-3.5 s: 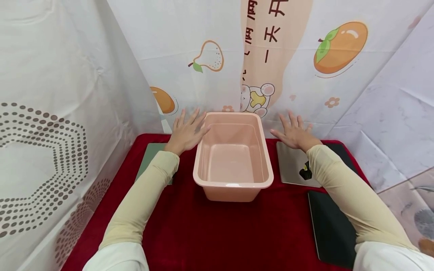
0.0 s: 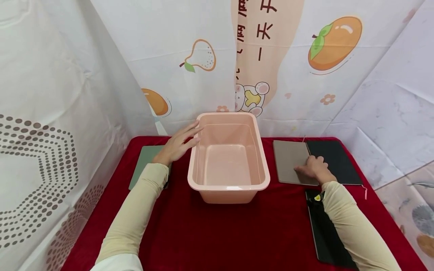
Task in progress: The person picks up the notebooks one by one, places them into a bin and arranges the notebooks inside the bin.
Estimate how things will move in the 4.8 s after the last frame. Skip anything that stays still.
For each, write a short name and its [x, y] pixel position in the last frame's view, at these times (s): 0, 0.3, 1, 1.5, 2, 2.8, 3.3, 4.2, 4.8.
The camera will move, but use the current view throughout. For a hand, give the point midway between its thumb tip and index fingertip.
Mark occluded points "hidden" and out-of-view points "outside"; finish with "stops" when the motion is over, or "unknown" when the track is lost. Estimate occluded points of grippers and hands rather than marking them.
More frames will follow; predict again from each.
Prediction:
gray-brown notebook: [294, 162] [294, 162] [294, 162] [293, 161] [294, 161] [293, 157] [294, 154] [297, 147] [298, 139]
right hand: [305, 167] [304, 168] [305, 167] [303, 163] [305, 161] [306, 154] [307, 151] [310, 143] [311, 135]

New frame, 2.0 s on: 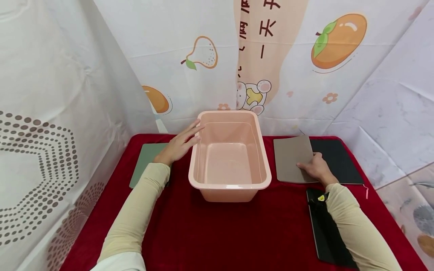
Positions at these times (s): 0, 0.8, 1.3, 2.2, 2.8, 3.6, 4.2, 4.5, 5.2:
gray-brown notebook: [295, 160] [295, 156] [295, 153] [299, 146] [300, 138] [300, 126] [293, 121] [288, 118] [274, 113]
right hand: [307, 160] [308, 153] [309, 150] [312, 142] [313, 134] [313, 122] [305, 116] [301, 112] [284, 109]

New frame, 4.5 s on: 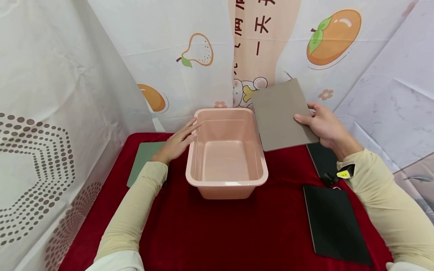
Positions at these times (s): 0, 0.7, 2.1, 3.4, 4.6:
gray-brown notebook: [284, 115] [270, 110] [239, 115] [225, 134] [215, 140]
right hand: [297, 109] [280, 106] [248, 113] [228, 125] [216, 133]

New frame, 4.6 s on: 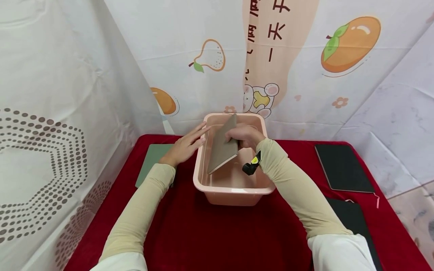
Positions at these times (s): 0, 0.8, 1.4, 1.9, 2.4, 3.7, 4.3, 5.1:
gray-brown notebook: [224, 145] [222, 151] [221, 154] [222, 156] [225, 159] [231, 166] stops
right hand: [225, 138] [222, 144] [221, 148] [223, 152] [230, 150] [224, 144] [223, 138] [226, 125]

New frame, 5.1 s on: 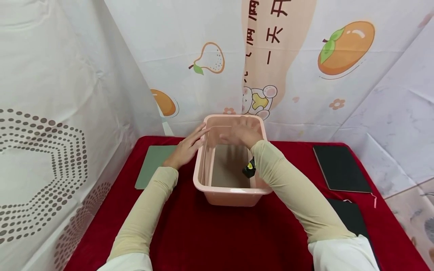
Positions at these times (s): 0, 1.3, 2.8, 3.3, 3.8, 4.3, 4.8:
right hand: [225, 126] [231, 121] [261, 126] [272, 133] [284, 138] [292, 150] [303, 159]

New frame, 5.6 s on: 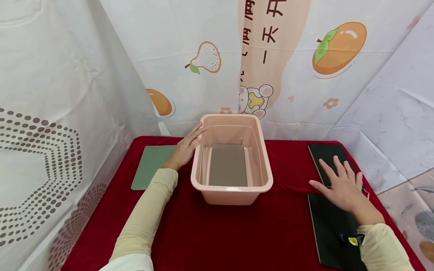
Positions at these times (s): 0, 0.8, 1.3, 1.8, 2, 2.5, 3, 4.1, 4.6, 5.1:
right hand: [316, 171] [331, 186] [335, 194] [340, 200] [342, 202] unknown

